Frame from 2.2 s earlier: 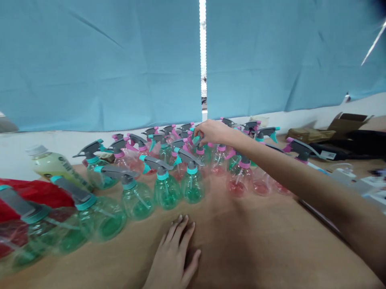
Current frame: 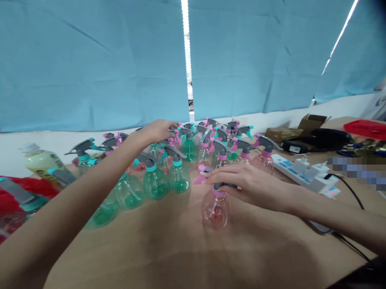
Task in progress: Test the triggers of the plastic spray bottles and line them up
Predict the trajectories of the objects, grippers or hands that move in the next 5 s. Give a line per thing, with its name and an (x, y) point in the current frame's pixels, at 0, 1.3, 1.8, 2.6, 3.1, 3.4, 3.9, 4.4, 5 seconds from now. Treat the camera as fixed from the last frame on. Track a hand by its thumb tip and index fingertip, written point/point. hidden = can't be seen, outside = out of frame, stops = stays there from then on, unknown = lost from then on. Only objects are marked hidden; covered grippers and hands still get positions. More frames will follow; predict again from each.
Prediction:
pink spray bottle with grey trigger head: (216, 206) (214, 203) (213, 201) (206, 190) (210, 197) (214, 198) (215, 202) (213, 197) (213, 197)
left hand: (175, 136)/(179, 130) (173, 129)/(172, 126) (175, 134)/(176, 132) (180, 128)/(178, 128) (212, 207)/(196, 172) (221, 211)/(196, 174) (218, 224)/(208, 193) (207, 226)/(202, 202) (205, 223)/(201, 202)
right hand: (223, 187)/(204, 187) (220, 203)/(217, 187) (217, 202)/(214, 186) (206, 189)/(209, 176) (211, 195)/(212, 183) (206, 198)/(208, 176) (203, 186)/(198, 175) (203, 183)/(205, 184) (205, 182)/(202, 182)

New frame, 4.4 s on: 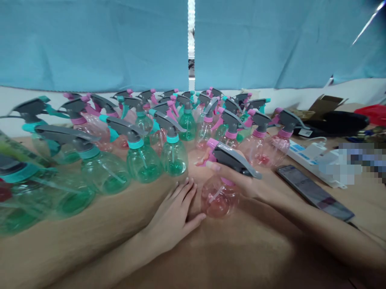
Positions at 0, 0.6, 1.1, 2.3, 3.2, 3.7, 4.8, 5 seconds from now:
right hand: (208, 167)/(210, 169) (210, 166)/(205, 166) (215, 170)/(212, 168) (213, 174)/(201, 159) (215, 165)/(218, 174) (212, 169)/(213, 169) (211, 170)/(203, 150) (211, 170)/(203, 151)

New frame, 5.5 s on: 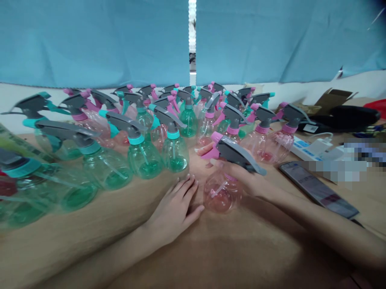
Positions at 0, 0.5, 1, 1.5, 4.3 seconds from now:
right hand: (213, 165)/(204, 151) (215, 158)/(226, 168) (218, 157)/(230, 169) (213, 166)/(205, 151) (223, 166)/(208, 155)

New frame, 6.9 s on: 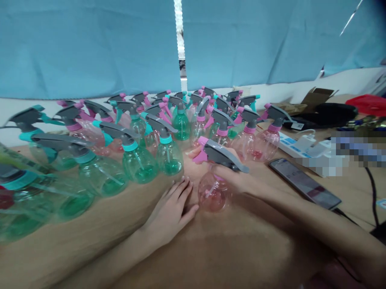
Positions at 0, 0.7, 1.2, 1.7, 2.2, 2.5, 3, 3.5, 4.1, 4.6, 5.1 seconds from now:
pink spray bottle with grey trigger head: hidden (216, 185) (215, 185) (202, 159) (196, 151) (195, 149) (195, 149) (195, 147) stops
left hand: (198, 206)/(193, 185) (197, 205)/(193, 184) (196, 204)/(192, 185) (188, 199)/(186, 187) (188, 199)/(188, 187) (188, 200)/(188, 186) (188, 199)/(188, 185) (188, 199)/(188, 185) (189, 197)/(188, 184) (191, 194)/(190, 181) (190, 193)/(190, 181)

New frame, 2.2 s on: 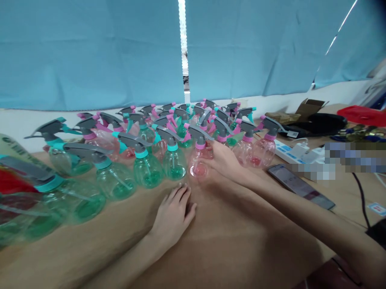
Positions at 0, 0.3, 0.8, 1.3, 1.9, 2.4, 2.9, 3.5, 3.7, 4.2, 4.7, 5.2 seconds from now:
pink spray bottle with grey trigger head: (221, 139) (221, 139) (221, 139) (221, 139) (221, 139) (221, 139) (221, 139) (226, 145) (228, 149) (234, 168) (237, 212) (224, 223)
left hand: (193, 203)/(192, 191) (193, 203)/(192, 191) (193, 202)/(192, 189) (193, 202)/(192, 190) (194, 200)/(192, 188) (196, 197)/(194, 186) (195, 196)/(195, 186) (200, 194)/(201, 184) (204, 193)/(205, 185) (215, 197)/(207, 176) (236, 236)/(225, 190) (224, 247)/(214, 198)
right hand: (198, 157)/(202, 146) (197, 157)/(202, 143) (199, 158)/(204, 143) (199, 157)/(204, 144) (241, 166)/(242, 169) (249, 161)/(251, 164) (231, 156)/(232, 149) (217, 148)/(225, 142) (221, 151)/(226, 145) (232, 178)/(234, 168) (229, 218)/(216, 181) (207, 201)/(203, 196)

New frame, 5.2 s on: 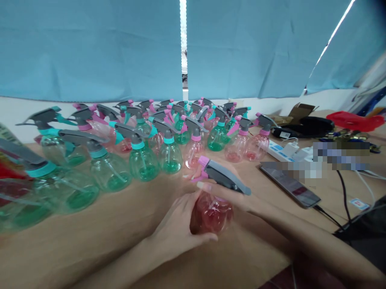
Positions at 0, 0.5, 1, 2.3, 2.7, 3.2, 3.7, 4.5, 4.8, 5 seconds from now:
pink spray bottle with grey trigger head: (214, 206) (219, 180) (213, 169) (200, 172) (199, 170) (200, 167) (202, 169) stops
left hand: (215, 237)/(208, 190) (196, 223)/(194, 190) (195, 217)/(193, 190) stops
right hand: (200, 186)/(196, 183) (217, 164)/(215, 171) (207, 159)/(219, 171) (196, 171)/(191, 165) (196, 169)/(199, 166) (195, 168)/(210, 171) unknown

